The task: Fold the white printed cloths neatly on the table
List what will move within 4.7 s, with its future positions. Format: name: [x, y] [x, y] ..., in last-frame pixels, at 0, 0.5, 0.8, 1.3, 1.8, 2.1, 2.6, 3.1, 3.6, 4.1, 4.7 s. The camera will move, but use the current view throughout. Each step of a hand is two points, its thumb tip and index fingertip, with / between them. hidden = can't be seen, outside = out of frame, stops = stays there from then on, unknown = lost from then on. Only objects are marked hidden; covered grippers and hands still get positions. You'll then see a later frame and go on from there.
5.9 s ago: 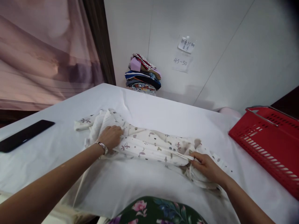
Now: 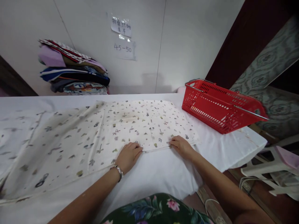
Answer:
white printed cloth: [103, 136] [108, 132] [113, 126] [114, 128] [114, 127] [115, 126] [120, 124] [119, 124] [118, 125] [117, 126] [110, 127]
left hand: [141, 151]/[143, 150] [142, 155]/[143, 153] [135, 153]/[143, 150] [139, 155]/[143, 156] [148, 154]/[148, 153] [147, 154]/[148, 155] [147, 157]/[147, 154] [147, 156]/[147, 154] [146, 155]/[147, 154] [146, 155]/[147, 155] [138, 158]/[146, 157]
right hand: [171, 145]/[168, 145] [174, 148]/[170, 146] [185, 146]/[179, 143] [193, 145]/[189, 144] [187, 144]/[184, 145] [189, 145]/[186, 148] [203, 137]/[202, 141] [201, 138]/[202, 139] [197, 143]/[198, 142] [198, 143]/[198, 144] [203, 145]/[201, 143]

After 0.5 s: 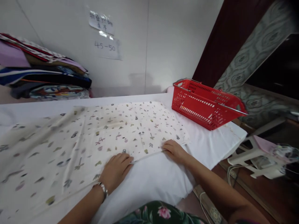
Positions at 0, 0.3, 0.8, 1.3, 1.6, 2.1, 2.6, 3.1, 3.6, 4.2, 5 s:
white printed cloth: [89, 143] [95, 136] [97, 137] [97, 136] [98, 135] [104, 132] [102, 133] [102, 134] [100, 134] [93, 136] [97, 135]
left hand: [131, 164]/[134, 161] [124, 163]/[133, 158] [129, 165]/[133, 165] [138, 162]/[138, 161] [138, 163]/[138, 163] [137, 165]/[138, 162] [137, 164]/[137, 161] [136, 164]/[137, 162] [136, 164]/[137, 163] [128, 168]/[137, 165] unknown
right hand: [166, 151]/[162, 150] [177, 148]/[171, 146] [185, 145]/[181, 146] [179, 146]/[176, 147] [180, 147]/[178, 149] [193, 136]/[193, 141] [192, 137]/[193, 139] [189, 142]/[190, 142] [189, 143]/[189, 143] [194, 144]/[192, 143] [162, 108]/[164, 108]

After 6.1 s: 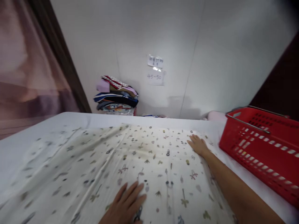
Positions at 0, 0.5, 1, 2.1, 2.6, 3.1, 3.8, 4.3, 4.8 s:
white printed cloth: [119, 168] [126, 176] [124, 172] [119, 170] [111, 174] [101, 179] [68, 193] [60, 191] [67, 188]
left hand: [137, 220]/[147, 199] outside/[148, 203] outside/[143, 213] [48, 164]/[50, 159] unknown
right hand: [191, 140]/[192, 135] [178, 156]/[177, 147] [149, 183]/[148, 169] [147, 187]/[145, 173] unknown

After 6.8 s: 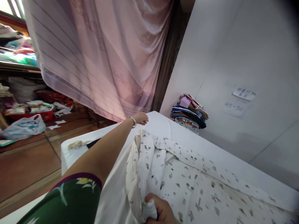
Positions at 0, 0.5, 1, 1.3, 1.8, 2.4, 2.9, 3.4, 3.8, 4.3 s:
white printed cloth: [192, 180] [196, 194] [199, 194] [190, 190] [188, 186] [191, 178] [191, 171] [192, 163] [198, 168] [230, 189]
left hand: [150, 118]/[148, 121] [151, 137]/[145, 140] unknown
right hand: [144, 223]/[147, 217] outside [143, 218]/[138, 201] [203, 177]/[199, 169] [213, 171]/[209, 172] [203, 153]/[203, 148] [199, 156]/[199, 152] [172, 207]/[166, 192] [175, 200]/[168, 189] [212, 184]/[200, 177]

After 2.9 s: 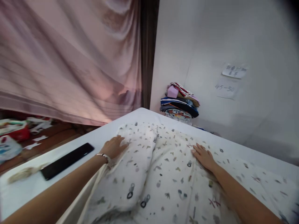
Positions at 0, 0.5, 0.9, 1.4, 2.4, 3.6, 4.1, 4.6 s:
white printed cloth: [185, 171] [183, 166] [188, 175] [230, 204] outside outside outside outside
left hand: [128, 145]/[125, 140] [111, 174]/[107, 165] [94, 158]/[95, 148] [186, 176]/[198, 159] outside outside outside outside
right hand: [193, 151]/[193, 146] outside/[151, 215] outside/[152, 213] [206, 196]/[192, 185] outside outside outside outside

